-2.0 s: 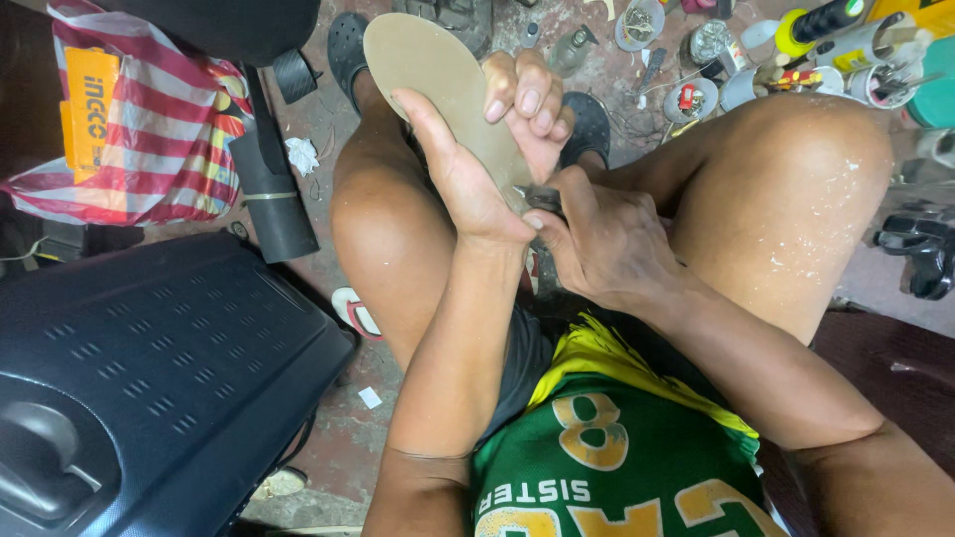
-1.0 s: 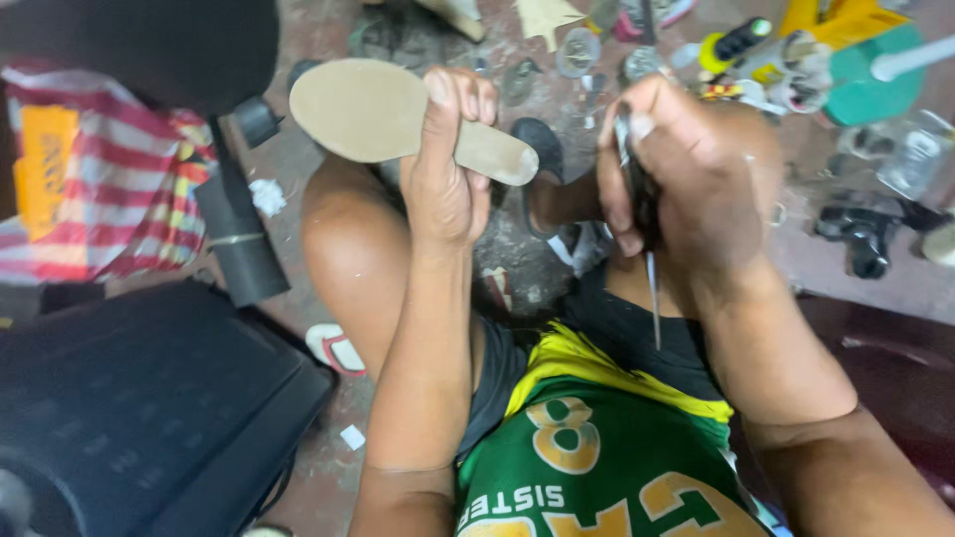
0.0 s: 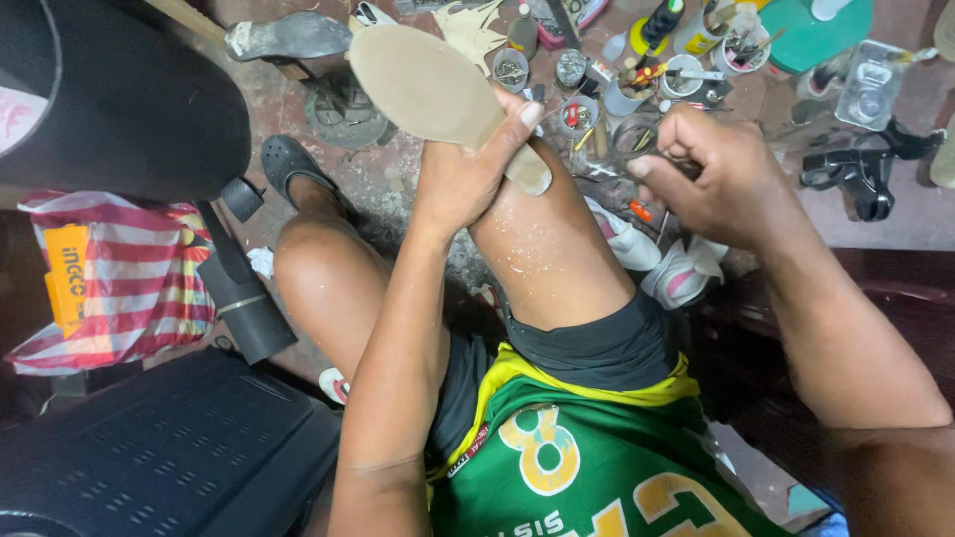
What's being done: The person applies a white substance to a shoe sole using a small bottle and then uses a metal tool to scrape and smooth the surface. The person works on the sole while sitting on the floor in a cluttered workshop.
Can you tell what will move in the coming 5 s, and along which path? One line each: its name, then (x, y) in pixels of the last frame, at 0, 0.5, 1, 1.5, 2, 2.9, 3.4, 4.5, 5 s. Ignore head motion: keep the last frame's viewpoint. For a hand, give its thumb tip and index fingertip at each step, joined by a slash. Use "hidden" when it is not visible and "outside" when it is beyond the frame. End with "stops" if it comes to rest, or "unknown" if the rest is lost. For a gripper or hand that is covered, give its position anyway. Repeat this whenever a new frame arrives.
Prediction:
tan shoe sole: (451, 104) (495, 106) (516, 120) (510, 124) (493, 126) (495, 127) (493, 125) (460, 126) (447, 128)
metal scissors: (668, 161) (618, 170) (605, 178) (605, 192) (597, 187) (594, 196) (603, 202) (616, 184) (613, 192)
left hand: (529, 112)/(523, 120) (546, 134)/(536, 165) (542, 154)/(548, 144) (535, 153)/(545, 164) (531, 161)/(544, 163) (528, 155)/(540, 160) (526, 150)/(541, 154) (488, 109)/(509, 101) (476, 109)/(496, 98)
right hand: (638, 165)/(667, 159) (554, 195)/(562, 173) (543, 202)/(554, 191) (554, 227)/(545, 210) (553, 208)/(558, 181) (560, 217)/(533, 199) (589, 249)/(551, 217) (560, 200)/(576, 191) (559, 207)/(578, 199)

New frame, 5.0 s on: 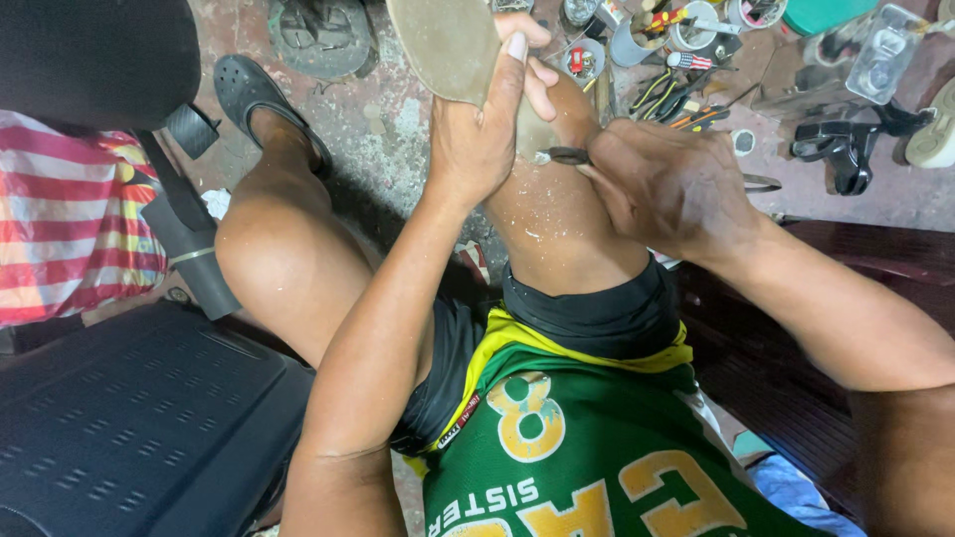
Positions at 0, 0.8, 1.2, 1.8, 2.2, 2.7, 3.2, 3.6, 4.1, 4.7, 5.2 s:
tan shoe sole: (475, 63) (469, 69) (471, 70) (477, 67) (469, 67) (474, 71) (474, 71) (485, 62) (480, 68) (482, 62) (457, 43)
metal scissors: (657, 169) (652, 193) (646, 174) (640, 170) (640, 184) (639, 171) (643, 160) (645, 150) (613, 140) (602, 143) (613, 187)
left hand: (515, 44)/(538, 33) (512, 49)/(540, 44) (524, 52)/(552, 47) (518, 58)/(547, 61) (508, 44)/(540, 47) (516, 53)/(547, 59) (514, 57)/(546, 93) (526, 54)/(543, 77) (509, 45)/(526, 95) (510, 43)/(537, 85) (512, 54)/(529, 86)
right hand: (590, 178)/(615, 172) (596, 190)/(596, 173) (582, 168)/(593, 158) (585, 165)/(608, 162) (582, 178)/(589, 158) (585, 167)/(606, 165) (593, 158)/(613, 146) (589, 147)/(608, 152) (566, 146)/(585, 131) (568, 148)/(577, 144) (572, 192)/(569, 173)

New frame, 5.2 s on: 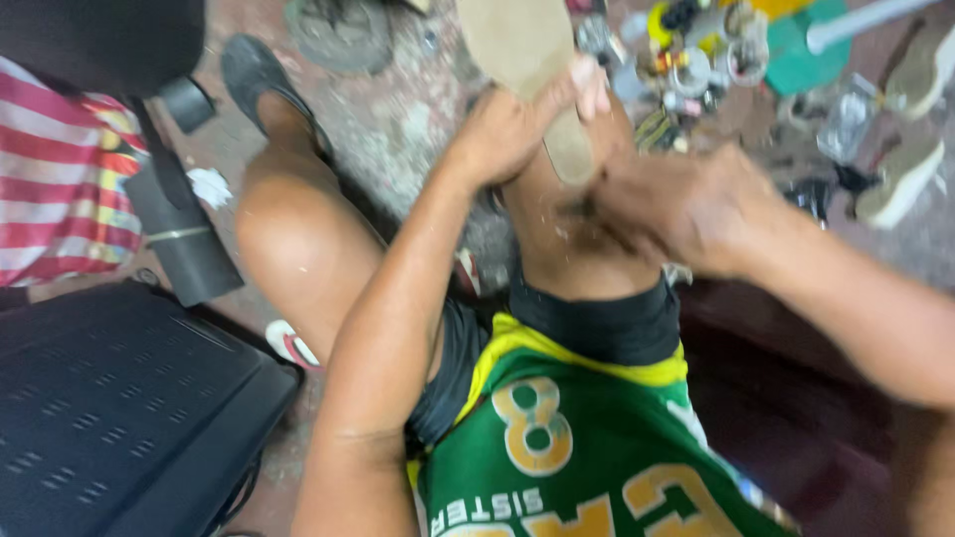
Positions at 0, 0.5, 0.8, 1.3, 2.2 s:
tan shoe sole: (534, 63) (524, 66) (627, 159) (600, 136) (351, 35)
metal scissors: (657, 216) (757, 152) (741, 96) (720, 95) (657, 169)
left hand: (586, 81)/(588, 113) (597, 144)/(576, 134) (659, 248)/(647, 216) (593, 69)/(612, 82) outside/(353, 2)
right hand: (615, 215)/(617, 197) (698, 155)/(732, 125) (674, 128)/(713, 37) (647, 86)/(685, 65) (651, 185)/(663, 192)

